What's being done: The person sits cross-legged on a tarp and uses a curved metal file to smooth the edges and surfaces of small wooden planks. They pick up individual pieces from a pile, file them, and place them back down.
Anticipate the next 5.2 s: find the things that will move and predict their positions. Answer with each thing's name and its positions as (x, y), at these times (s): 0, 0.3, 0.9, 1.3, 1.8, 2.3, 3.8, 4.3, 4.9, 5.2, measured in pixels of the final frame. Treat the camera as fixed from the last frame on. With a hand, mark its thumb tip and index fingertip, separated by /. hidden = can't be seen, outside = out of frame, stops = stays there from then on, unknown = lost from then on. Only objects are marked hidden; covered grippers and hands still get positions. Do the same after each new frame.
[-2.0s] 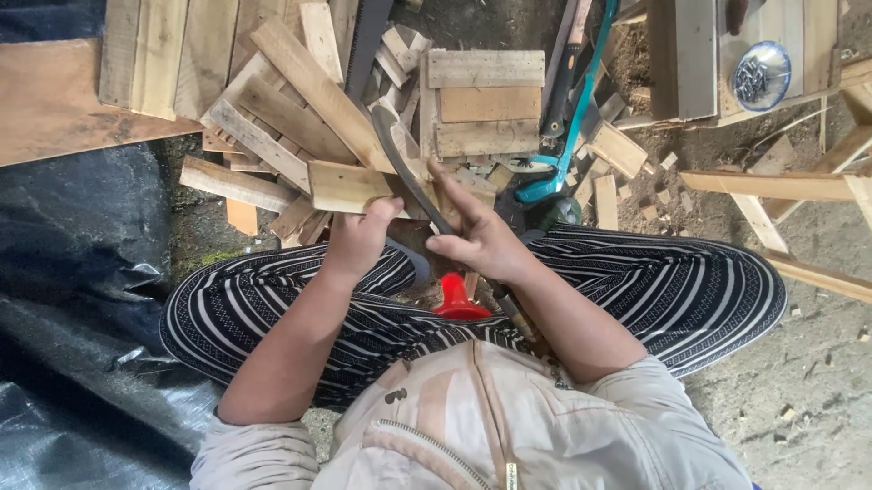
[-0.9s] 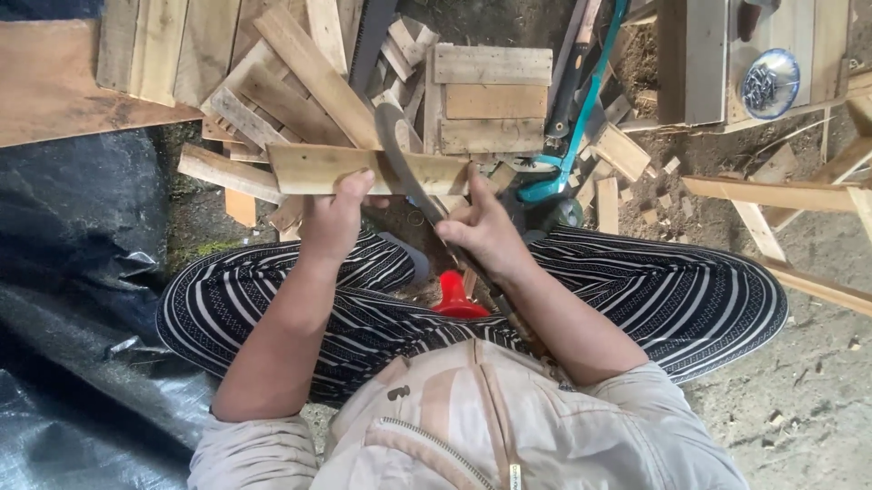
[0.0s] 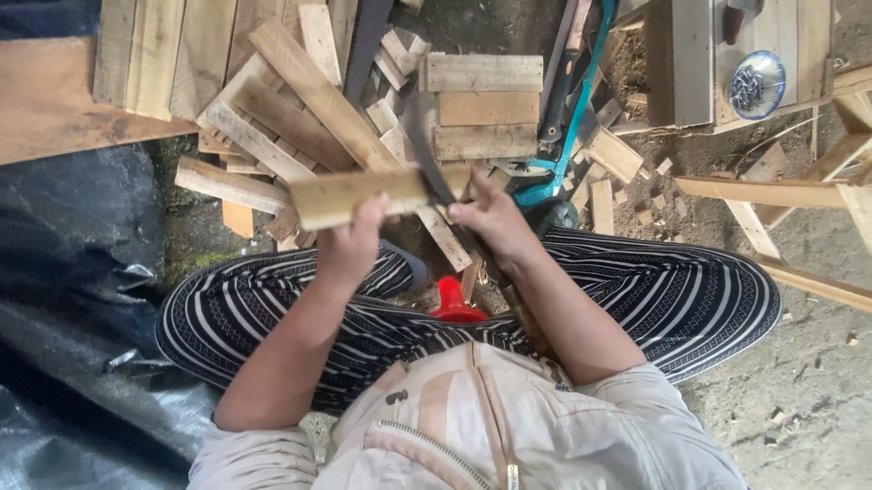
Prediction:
flat yellowish wooden plank: (380, 193) (361, 179) (366, 178) (360, 182) (365, 178) (371, 196) (369, 196) (378, 161) (372, 181) (374, 177)
curved metal blade with wooden handle: (465, 227) (435, 228) (444, 231) (439, 231) (444, 226) (478, 219) (505, 215) (525, 208) (481, 216) (516, 204)
left hand: (392, 189)/(389, 182) (368, 178)/(377, 196) (370, 172)/(377, 185) (368, 178)/(373, 194) (376, 177)/(385, 190) (396, 194)/(388, 192) (384, 200)/(372, 190) (374, 159)/(377, 159) (395, 180)/(375, 175) (369, 166)/(378, 171)
right hand: (444, 205)/(469, 166) (428, 228)/(455, 177) (432, 223)/(457, 174) (432, 228)/(462, 174) (431, 220)/(454, 176) (461, 187)/(460, 160) (491, 171)/(482, 155) (523, 183)/(502, 186) (462, 211)/(461, 203) (501, 174)/(497, 176)

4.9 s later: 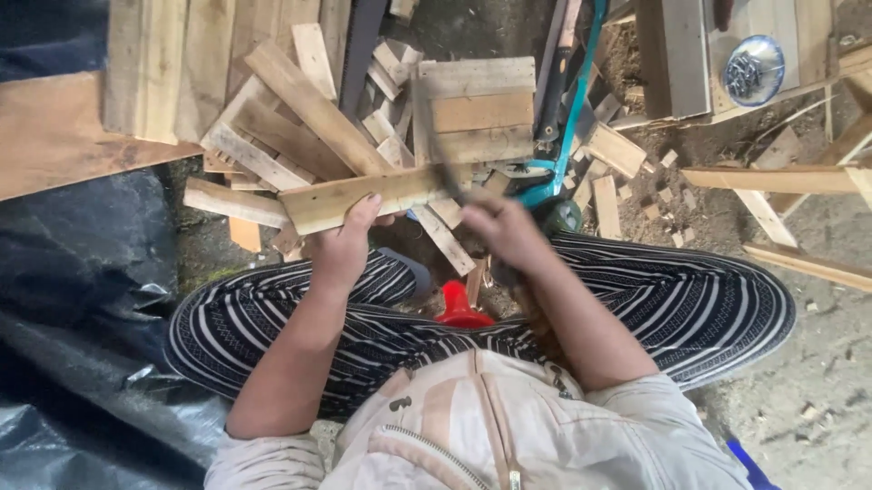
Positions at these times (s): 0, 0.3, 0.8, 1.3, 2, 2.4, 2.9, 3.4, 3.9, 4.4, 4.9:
flat yellowish wooden plank: (369, 196) (369, 193) (371, 176) (348, 143) (331, 155) (323, 163) (320, 173) (320, 172) (338, 183) (346, 199) (429, 153)
curved metal blade with wooden handle: (480, 225) (516, 211) (495, 220) (467, 224) (422, 245) (458, 228) (449, 236) (460, 231) (433, 245) (495, 227) (522, 212)
left hand: (391, 194)/(373, 189) (364, 183)/(373, 187) (384, 195)/(372, 174) (260, 123)/(280, 103) (234, 131)/(295, 136) (200, 138)/(248, 166) (199, 159)/(226, 180) (200, 156)/(233, 179) (237, 175)/(266, 196) (214, 179)/(253, 205) (347, 114)/(352, 104)
right hand: (460, 221)/(460, 213) (498, 182)/(495, 184) (494, 204)/(488, 160) (469, 229)/(462, 172) (421, 269)/(414, 237) (451, 244)/(440, 215) (444, 258)/(438, 234) (449, 247)/(441, 212) (432, 268)/(420, 245) (500, 203)/(460, 183) (507, 180)/(505, 155)

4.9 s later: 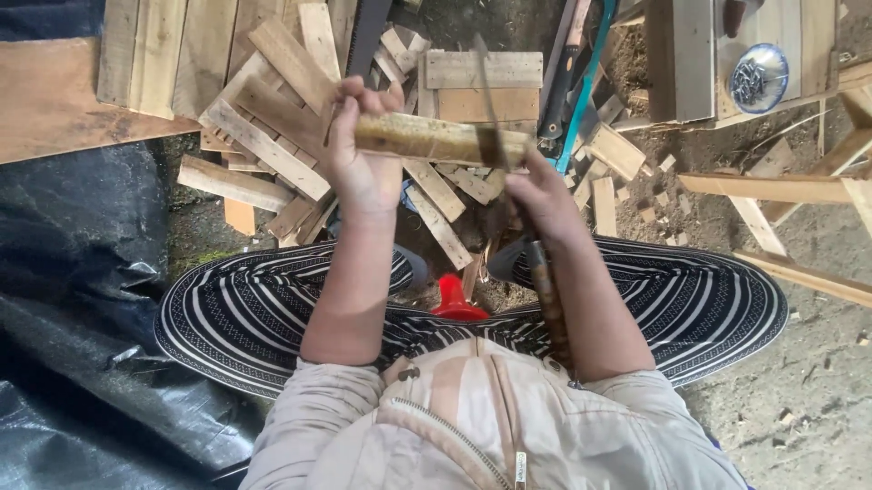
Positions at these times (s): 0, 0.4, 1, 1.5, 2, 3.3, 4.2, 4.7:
flat yellowish wooden plank: (433, 140) (405, 147) (396, 142) (389, 148) (372, 140) (351, 155) (358, 148) (406, 123)
curved metal blade with wooden handle: (522, 204) (493, 201) (467, 209) (482, 203) (530, 208) (435, 228) (523, 206) (584, 207)
left hand: (349, 97)/(355, 87) (279, 133)/(350, 139) (282, 129)/(340, 141) (269, 135)/(328, 153) (224, 131)/(287, 142) (218, 127)/(252, 160) (276, 118)/(291, 141) (381, 92)/(389, 97)
right hand: (508, 172)/(506, 146) (465, 195)/(508, 127) (443, 211)/(484, 137) (463, 202)/(495, 140) (522, 165)/(523, 131) (427, 234)/(462, 146) (512, 205)/(509, 161) (573, 248)/(561, 218)

